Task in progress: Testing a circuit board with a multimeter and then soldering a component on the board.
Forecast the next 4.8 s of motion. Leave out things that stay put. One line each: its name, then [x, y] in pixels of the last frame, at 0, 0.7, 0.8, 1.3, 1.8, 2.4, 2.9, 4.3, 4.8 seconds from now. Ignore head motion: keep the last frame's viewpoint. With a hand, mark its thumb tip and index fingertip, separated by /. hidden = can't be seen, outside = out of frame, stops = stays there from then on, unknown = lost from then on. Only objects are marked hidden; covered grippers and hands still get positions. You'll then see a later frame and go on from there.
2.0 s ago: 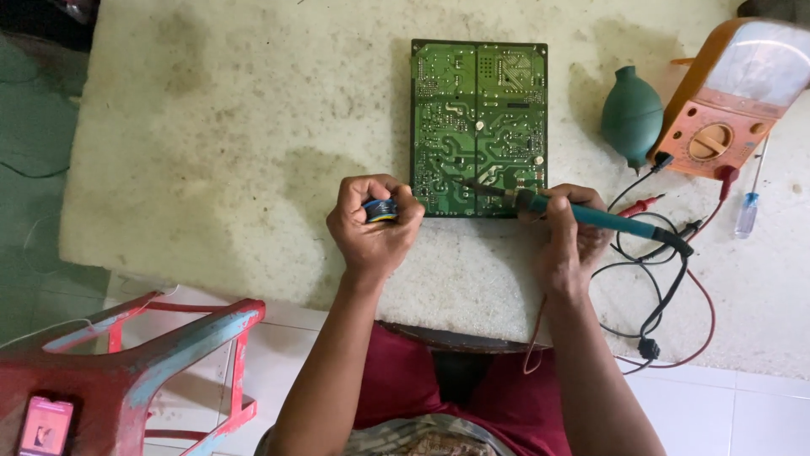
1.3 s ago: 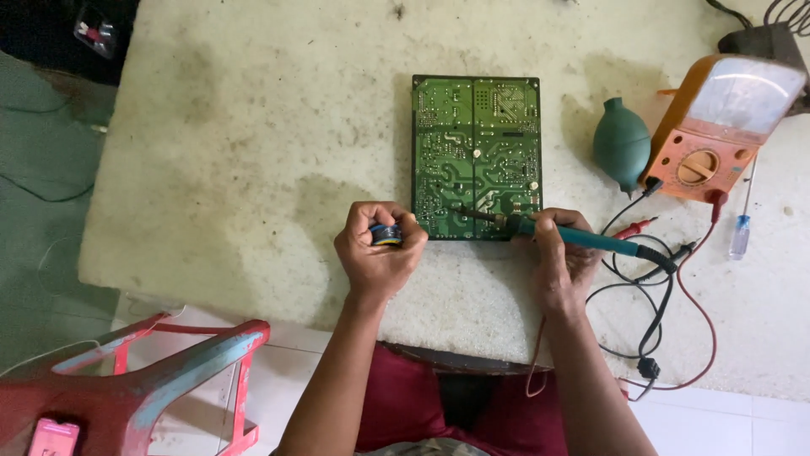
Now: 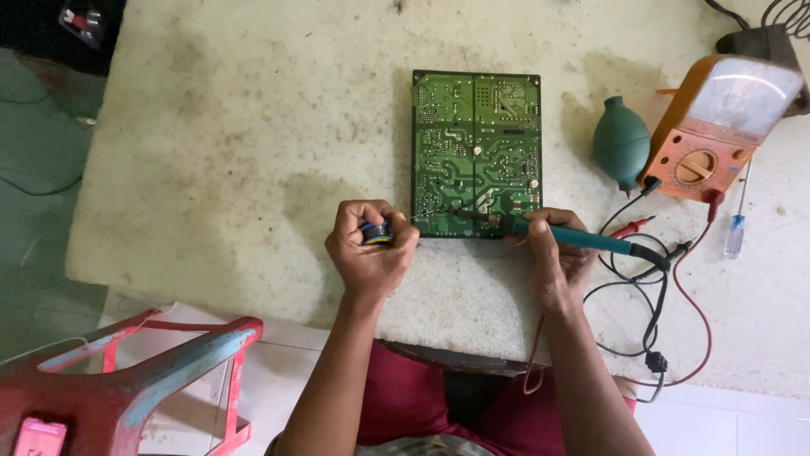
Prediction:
teal soldering iron: [558, 233] [553, 231] [553, 230] [555, 231] [572, 219] [551, 223] [551, 222] [541, 218] [542, 218]
left hand: [403, 214]/[384, 224] [401, 213]/[380, 223] [402, 214]/[381, 223] [402, 213]/[381, 221] [405, 210]/[376, 210] [409, 204]/[375, 202] [412, 203]/[376, 201] [404, 196]/[373, 198] [405, 196]/[374, 199]
right hand: [534, 217]/[525, 213] [533, 217]/[523, 215] [535, 217]/[523, 214] [533, 216]/[522, 215] [553, 194]/[545, 195] [533, 201]/[524, 203] [531, 203]/[522, 204] [515, 202]/[510, 194] [515, 203]/[511, 196]

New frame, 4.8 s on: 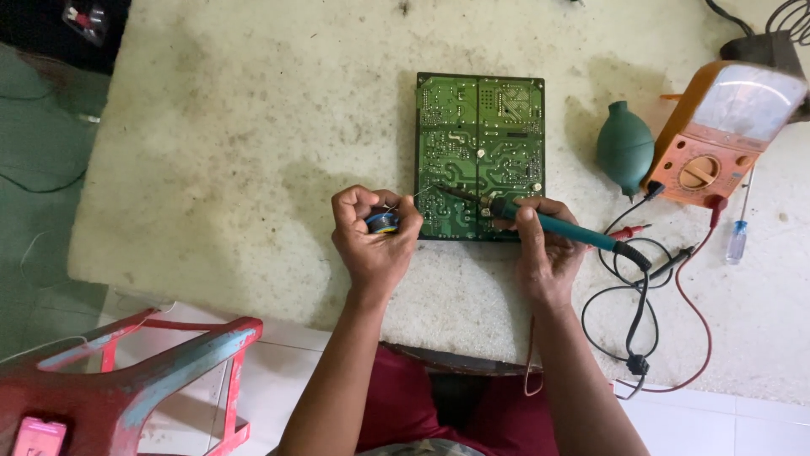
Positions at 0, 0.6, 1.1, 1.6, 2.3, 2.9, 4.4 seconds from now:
teal soldering iron: [545, 222] [547, 224] [545, 223] [543, 222] [564, 222] [559, 222] [555, 218]
blue and yellow solder wire spool: [382, 222] [380, 222] [383, 220] [383, 220] [388, 216] [396, 210] [401, 200]
left hand: [409, 198]/[378, 201] [408, 195]/[377, 201] [411, 196]/[381, 200] [410, 195]/[382, 200] [417, 191]/[386, 195] [425, 187]/[396, 188] [427, 179]/[399, 183]
right hand: [519, 206]/[515, 199] [520, 204]/[516, 195] [518, 205]/[513, 194] [516, 205]/[512, 195] [546, 202]/[539, 195] [537, 199]/[530, 196] [536, 200]/[531, 192]

